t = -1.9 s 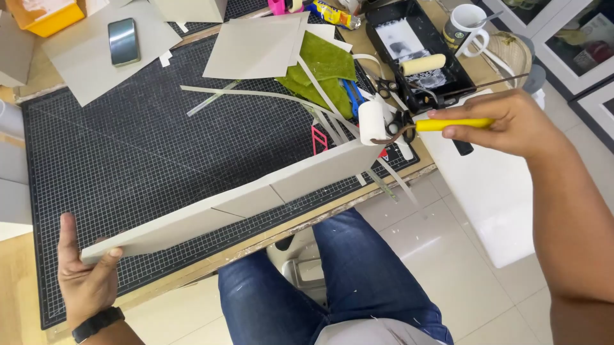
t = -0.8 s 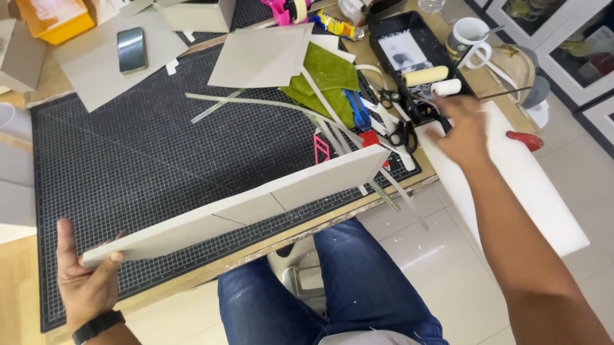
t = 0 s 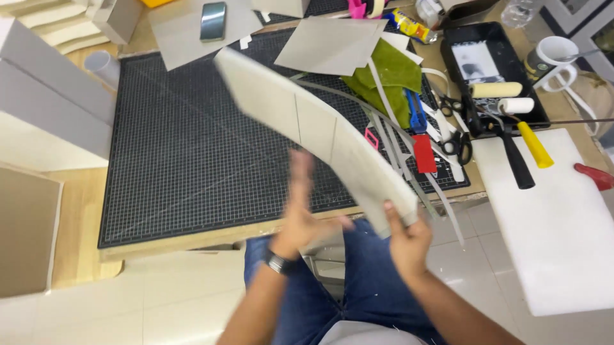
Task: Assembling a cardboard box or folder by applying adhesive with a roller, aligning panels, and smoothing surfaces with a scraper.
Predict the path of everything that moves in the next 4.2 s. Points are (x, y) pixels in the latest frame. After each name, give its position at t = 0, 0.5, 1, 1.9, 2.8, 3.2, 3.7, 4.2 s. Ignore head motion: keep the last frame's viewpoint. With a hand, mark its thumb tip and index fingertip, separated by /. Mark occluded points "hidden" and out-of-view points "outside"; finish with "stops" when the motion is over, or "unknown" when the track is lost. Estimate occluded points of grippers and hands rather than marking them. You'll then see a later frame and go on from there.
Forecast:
long grey cardboard panel: (319, 132) (257, 174) (150, 294) (270, 168) (266, 168) (267, 170) (280, 166) (277, 164)
left hand: (353, 226)/(296, 152) (238, 269)/(186, 251) outside (154, 227)/(97, 208) (161, 221)/(88, 223) (157, 225)/(91, 225) (298, 160)/(273, 85) (314, 145)/(308, 102)
right hand: (383, 204)/(396, 199) (308, 235)/(302, 236) (247, 118)/(265, 84) (356, 86)/(360, 80) (356, 88)/(367, 89) (350, 84)/(365, 82) (351, 88)/(367, 82) (416, 130)/(432, 131)

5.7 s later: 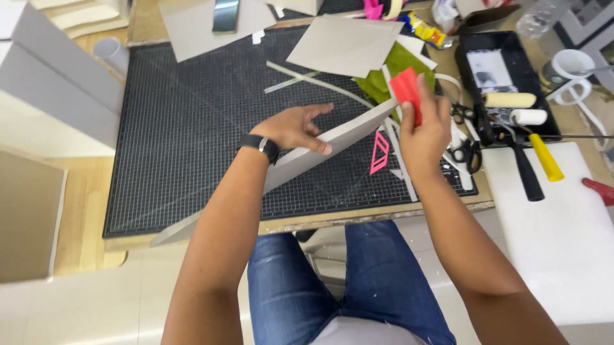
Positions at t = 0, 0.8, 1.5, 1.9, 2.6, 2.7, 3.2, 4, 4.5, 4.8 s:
long grey cardboard panel: (288, 165) (269, 182) (254, 195) (267, 177) (258, 166) (251, 179) (270, 176) (254, 203) stops
red plastic scraper: (408, 93) (279, 166) (200, 212) (167, 228) (224, 196) (339, 152) (422, 177) stops
left hand: (332, 151)/(330, 109) (256, 199)/(256, 147) (200, 237)/(193, 178) (193, 251)/(187, 235) (200, 252)/(191, 240) (187, 259)/(187, 243) (176, 250)/(171, 240) (338, 191)/(338, 183) (350, 175)/(343, 176) (352, 174)/(343, 175)
right hand: (407, 105)/(420, 78) (286, 174)/(285, 147) (212, 217)/(203, 193) (182, 233)/(169, 207) (243, 203)/(232, 182) (342, 157)/(355, 135) (359, 122)/(390, 74) (370, 166)/(377, 160) (371, 173)/(366, 170) (367, 165)/(366, 163)

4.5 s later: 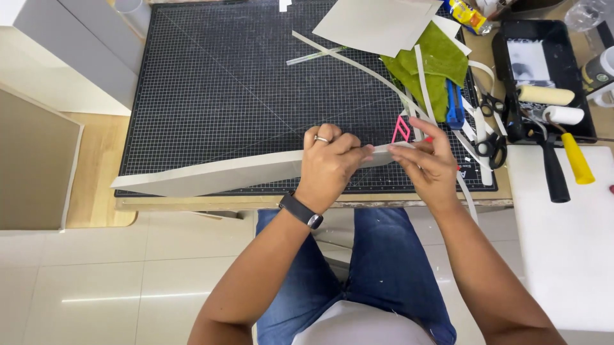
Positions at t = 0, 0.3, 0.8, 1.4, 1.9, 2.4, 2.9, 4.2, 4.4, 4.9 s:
left hand: (375, 151)/(367, 151) (376, 151)/(366, 151) (372, 145)/(363, 143) (353, 151)/(347, 148) (319, 152)/(314, 149) (297, 154)/(291, 149) (277, 154)/(270, 152) (216, 166)/(209, 159) (191, 168)/(185, 165) (172, 172)/(166, 167)
right hand: (395, 152)/(391, 148) (393, 144)/(392, 142) (401, 138)/(400, 135) (371, 148)/(366, 134) (334, 150)/(327, 140) (307, 158)/(302, 147) (282, 161)/(279, 157) (214, 166)/(220, 164) (216, 163)/(224, 163) (196, 166)/(199, 166)

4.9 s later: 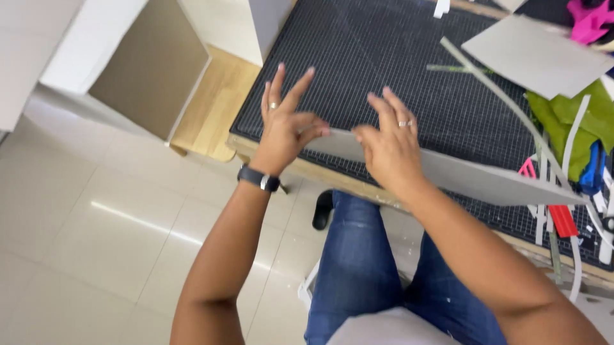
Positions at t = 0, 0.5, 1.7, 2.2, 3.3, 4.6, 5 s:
long grey cardboard panel: (427, 167) (424, 166) (424, 160) (418, 161) (416, 156) (406, 149) (341, 127)
left hand: (333, 133)/(327, 126) (313, 123)/(308, 124) (447, 158)/(461, 138) (500, 164)/(491, 160) (487, 158)/(492, 137) (352, 150)/(354, 144) (337, 174)/(346, 136)
right hand: (358, 135)/(359, 136) (344, 128)/(337, 128) (500, 165)/(525, 141) (517, 168)/(516, 167) (573, 174)/(580, 174) (466, 150)/(469, 150) (487, 158)/(498, 141)

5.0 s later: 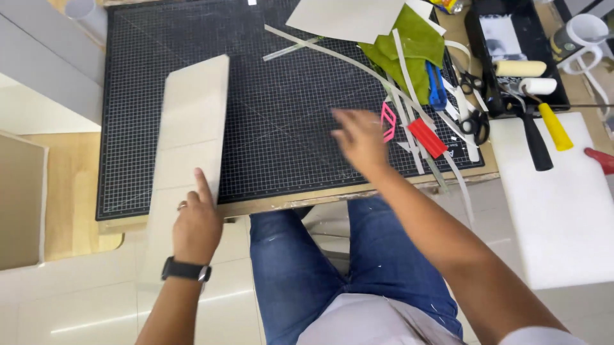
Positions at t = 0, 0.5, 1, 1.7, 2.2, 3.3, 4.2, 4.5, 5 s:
long grey cardboard panel: (187, 168) (257, 140) (271, 149) (271, 156) (269, 152) (269, 152) (269, 152) (256, 158) (258, 156)
red plastic scraper: (427, 138) (434, 130) (314, 89) (253, 99) (232, 111) (207, 93) (189, 113) (251, 74) (244, 113)
left hand: (212, 212)/(197, 174) (322, 138)/(298, 97) (297, 160)/(273, 141) (267, 147)/(251, 136) (262, 144)/(247, 137) (261, 144)/(246, 133) (262, 147)/(248, 140) (249, 150)/(235, 132) (250, 135)/(233, 125)
right hand: (332, 129)/(332, 111) (434, 138)/(442, 128) (326, 94)/(322, 88) (272, 108)/(263, 98) (251, 123)/(239, 112) (224, 98)/(214, 91) (206, 114)/(198, 112) (260, 85)/(258, 71) (255, 114)/(248, 109)

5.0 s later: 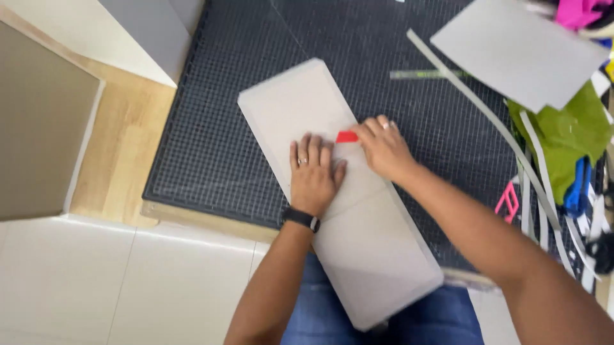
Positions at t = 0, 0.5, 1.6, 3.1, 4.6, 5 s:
red plastic scraper: (349, 137) (354, 135) (349, 115) (339, 85) (330, 90) (361, 146)
right hand: (358, 140)/(351, 130) (365, 137)/(358, 129) (358, 113)/(352, 111) (347, 86)/(343, 78) (343, 92)/(334, 82) (368, 143)/(367, 140)

